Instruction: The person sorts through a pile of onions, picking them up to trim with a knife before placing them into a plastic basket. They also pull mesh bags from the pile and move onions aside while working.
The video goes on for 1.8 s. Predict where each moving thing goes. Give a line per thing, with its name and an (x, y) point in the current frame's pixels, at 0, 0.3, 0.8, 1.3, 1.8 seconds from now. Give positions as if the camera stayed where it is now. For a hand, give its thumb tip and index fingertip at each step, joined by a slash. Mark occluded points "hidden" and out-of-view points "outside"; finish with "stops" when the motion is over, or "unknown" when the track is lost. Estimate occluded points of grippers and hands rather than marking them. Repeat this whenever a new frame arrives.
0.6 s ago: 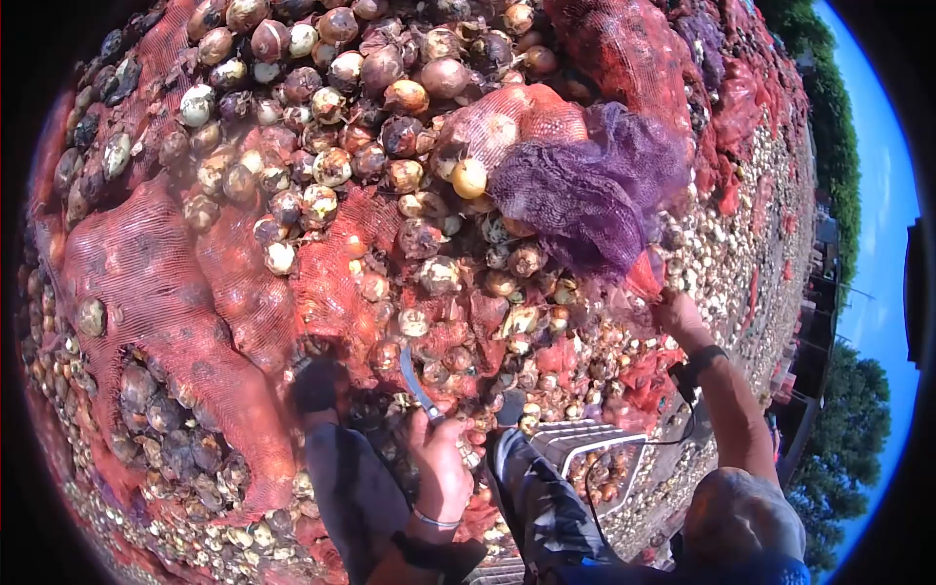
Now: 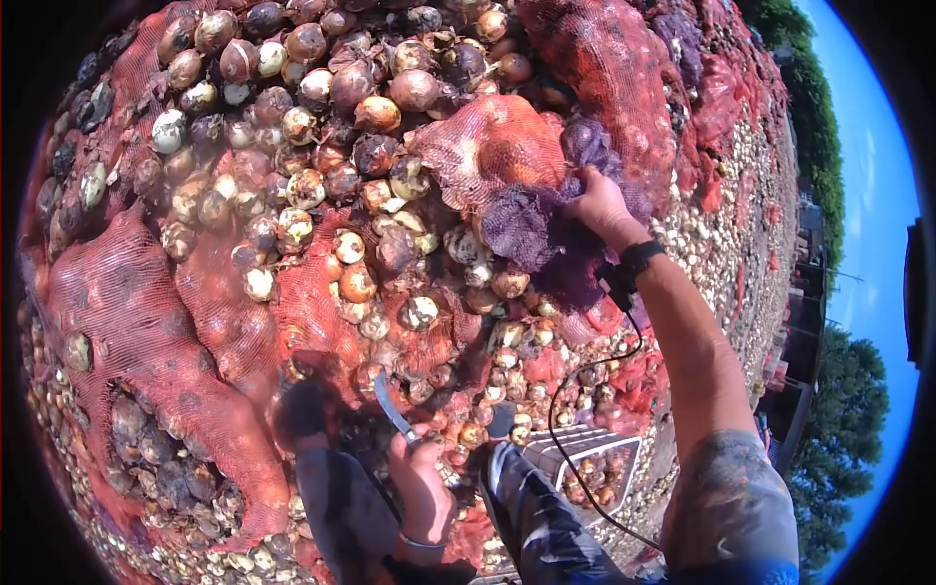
curved knife: (402, 426) (369, 437) (337, 455) (373, 439) (329, 460)
purple mesh bag: (563, 227) (499, 366) (518, 387) (634, 323) (634, 323)
red-orange mesh bag: (494, 151) (494, 151) (494, 151) (494, 151) (461, 247)
left hand: (435, 443)/(423, 430) (390, 444)/(372, 431) (374, 461)/(356, 446) (411, 454)/(392, 439) (361, 469)/(343, 451)
right hand: (560, 217)/(573, 169) (452, 413)/(429, 385) (559, 357)/(548, 333) (635, 274)/(653, 236) (442, 286)/(437, 280)

